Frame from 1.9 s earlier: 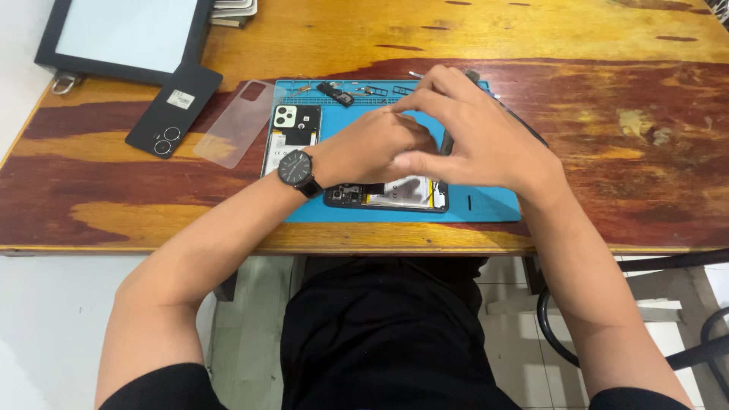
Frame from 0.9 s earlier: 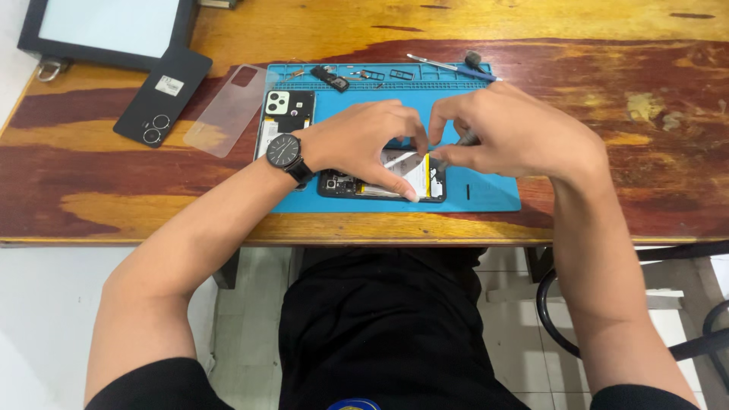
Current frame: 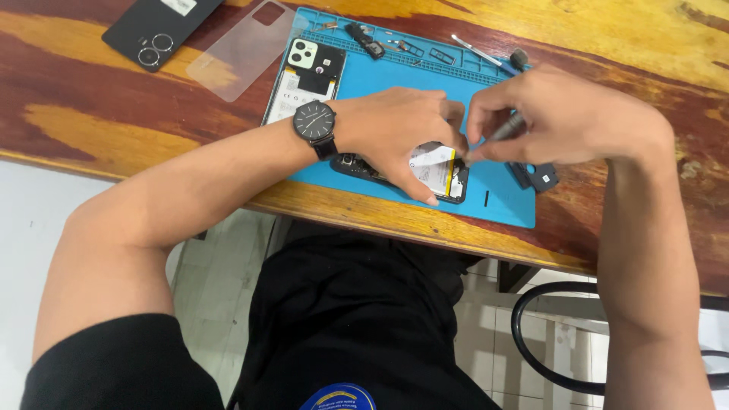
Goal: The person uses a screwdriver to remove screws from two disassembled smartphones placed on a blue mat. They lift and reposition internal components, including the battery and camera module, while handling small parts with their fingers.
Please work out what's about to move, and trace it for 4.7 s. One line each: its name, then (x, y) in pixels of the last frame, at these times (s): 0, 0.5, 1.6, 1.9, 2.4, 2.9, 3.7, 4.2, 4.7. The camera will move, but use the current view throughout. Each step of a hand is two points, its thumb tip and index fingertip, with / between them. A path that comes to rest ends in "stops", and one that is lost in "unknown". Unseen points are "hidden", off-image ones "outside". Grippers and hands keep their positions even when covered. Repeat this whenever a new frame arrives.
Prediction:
gray precision screwdriver: (505, 130) (494, 145) (511, 129) (506, 144) (501, 155) (496, 142) (501, 129) (493, 131) (505, 132)
left hand: (427, 205)/(458, 158) (425, 214)/(444, 168) (433, 212)/(458, 167) (429, 211)/(455, 163) (430, 211)/(455, 163) (434, 210)/(459, 165) (467, 166)/(469, 153) (472, 180)/(485, 141) (446, 186)/(452, 170)
right hand: (477, 159)/(482, 140) (442, 176)/(470, 143) (488, 149)/(486, 122) (486, 172)/(447, 136) (476, 179)/(442, 156) (466, 165)/(458, 136) (462, 143)/(450, 89) (446, 151)/(430, 102) (475, 99)/(515, 119)

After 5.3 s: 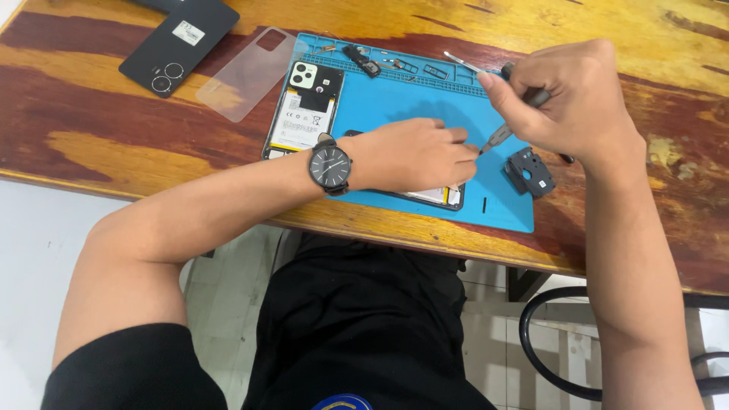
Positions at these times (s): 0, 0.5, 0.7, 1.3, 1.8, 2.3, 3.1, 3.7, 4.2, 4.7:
gray precision screwdriver: (515, 120) (513, 110) (500, 110) (485, 108) (482, 109) (482, 95) (492, 67) (486, 69) (487, 68) (485, 74)
left hand: (455, 178)/(454, 168) (432, 127)/(428, 118) (421, 99)/(416, 96) (417, 121)/(411, 113) (425, 116)/(418, 106) (425, 68)/(418, 80) (431, 47)/(435, 68) (434, 50)/(433, 73) (433, 53)/(434, 75) (435, 66)/(431, 79)
right hand: (488, 78)/(522, 105) (499, 65)/(522, 88) (477, 72)/(507, 95) (462, 86)/(492, 88) (464, 90)/(492, 92) (462, 109)/(488, 87) (482, 75)/(501, 64) (472, 77)/(493, 66) (475, 75)/(495, 64) (471, 83)/(492, 68)

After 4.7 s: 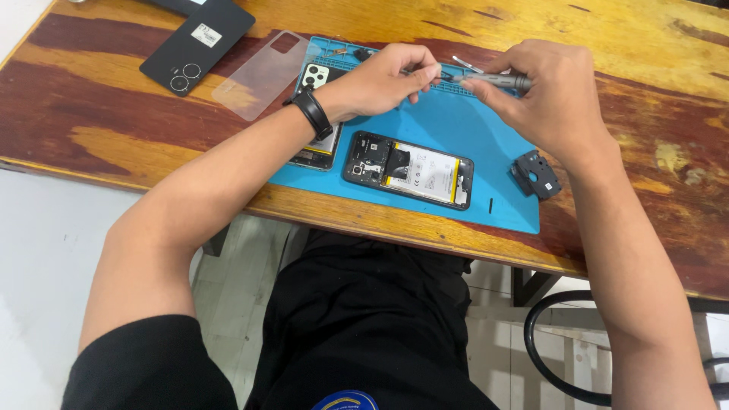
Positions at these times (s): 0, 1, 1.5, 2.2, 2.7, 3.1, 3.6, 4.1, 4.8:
gray precision screwdriver: (487, 80) (456, 80) (426, 105) (416, 114) (409, 119) (396, 125) stops
left hand: (439, 72)/(435, 85) (422, 105)/(410, 132) (381, 153)/(384, 152) (363, 173)/(376, 159) (363, 175)/(377, 160) (365, 164)/(382, 153) (390, 102)/(393, 104) (386, 98)/(382, 88) (383, 101)/(381, 88)
right hand: (474, 89)/(494, 74) (451, 86)/(487, 38) (417, 116)/(445, 63) (415, 123)/(435, 66) (408, 133)/(424, 76) (403, 149)/(402, 90) (402, 162)/(402, 95) (406, 179)/(401, 87) (416, 166)/(413, 87)

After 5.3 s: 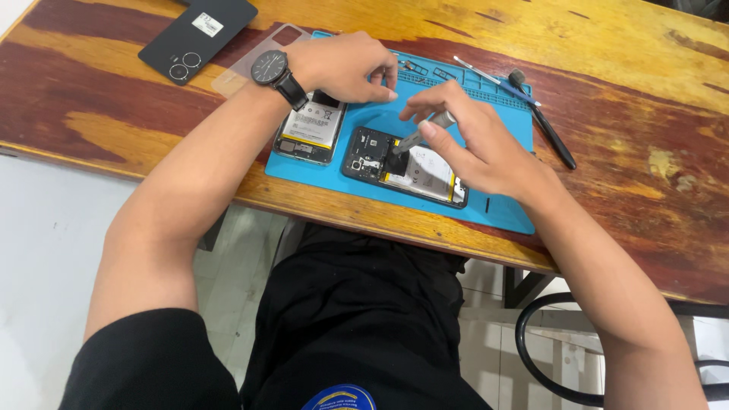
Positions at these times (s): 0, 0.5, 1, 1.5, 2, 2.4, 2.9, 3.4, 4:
gray precision screwdriver: (423, 133) (421, 132) (450, 130) hidden hidden hidden hidden (418, 195) hidden
opened phone with black frame: (406, 167) (406, 167) (406, 167) (428, 156) (469, 110) (470, 111) (465, 114) stops
opened phone with pale green camera block: (313, 112) (313, 112) (313, 112) (313, 112) (319, 109) (318, 117) (334, 173) (332, 175) (340, 146)
left hand: (388, 99)/(384, 84) (389, 100)/(384, 84) (391, 101)/(385, 86) (391, 92)/(386, 84) (364, 76)/(348, 52) (361, 93)/(341, 58) (372, 121)/(334, 89) (400, 116)/(395, 97) (416, 109)/(385, 108)
right hand: (423, 127)/(413, 105) (421, 128)/(419, 110) (423, 174)/(437, 132) (427, 185)/(439, 130) (465, 140)/(473, 89) (456, 130)/(465, 85) (376, 239)/(363, 177) (352, 260)/(326, 237) (396, 188)/(389, 184)

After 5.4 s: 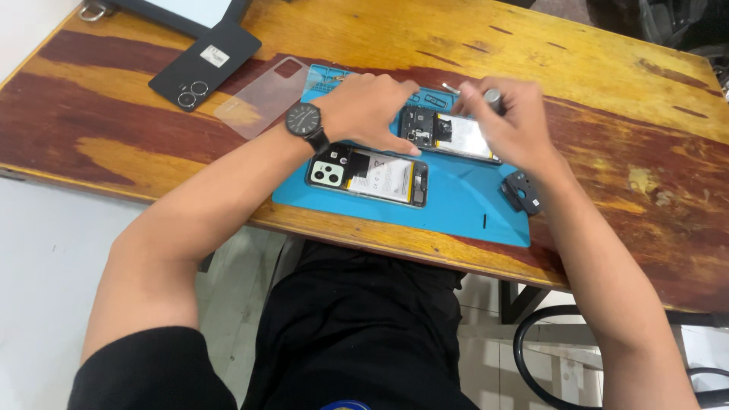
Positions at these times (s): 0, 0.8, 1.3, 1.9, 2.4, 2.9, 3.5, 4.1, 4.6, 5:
gray precision screwdriver: (478, 121) (472, 130) (460, 136) (455, 138) (453, 135) (455, 135) (450, 140) stops
left hand: (412, 153)/(407, 98) (379, 209)/(403, 153) (383, 211)/(402, 155) (450, 145)/(447, 143) (451, 152)/(444, 139) (453, 152)/(437, 133) (461, 115)/(429, 130) (461, 128)/(449, 135) (459, 128)/(431, 131) (452, 131)/(431, 136)
right hand: (463, 92)/(459, 108) (467, 94)/(467, 123) (453, 105)/(458, 130) (454, 104)/(460, 131) (449, 103)/(472, 132) (447, 106)/(471, 132) (448, 115)/(472, 140) (453, 116)/(477, 138) (452, 124)/(478, 139) (446, 125)/(471, 138)

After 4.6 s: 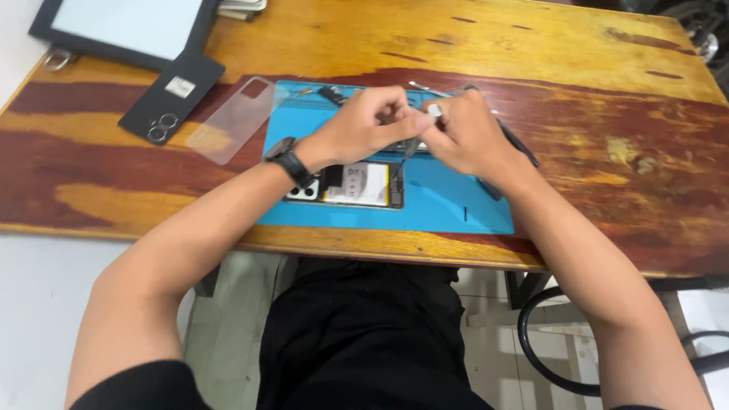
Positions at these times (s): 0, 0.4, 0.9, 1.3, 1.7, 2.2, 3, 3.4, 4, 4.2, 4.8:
left hand: (423, 124)/(398, 130) (415, 128)/(398, 135) (428, 130)/(423, 134) (430, 123)/(379, 134) (428, 125)/(417, 114) (420, 130)/(393, 147) (424, 131)/(390, 154) (423, 132)/(397, 159) (423, 128)/(390, 159) (422, 129)/(374, 150) (420, 128)/(410, 149)
right hand: (417, 121)/(445, 132) (410, 122)/(438, 132) (419, 126)/(445, 135) (416, 114)/(448, 134) (415, 117)/(444, 136) (413, 124)/(437, 138) (413, 119)/(440, 139) (413, 123)/(423, 140) (410, 114)/(421, 144) (408, 118)/(441, 140) (414, 125)/(443, 137)

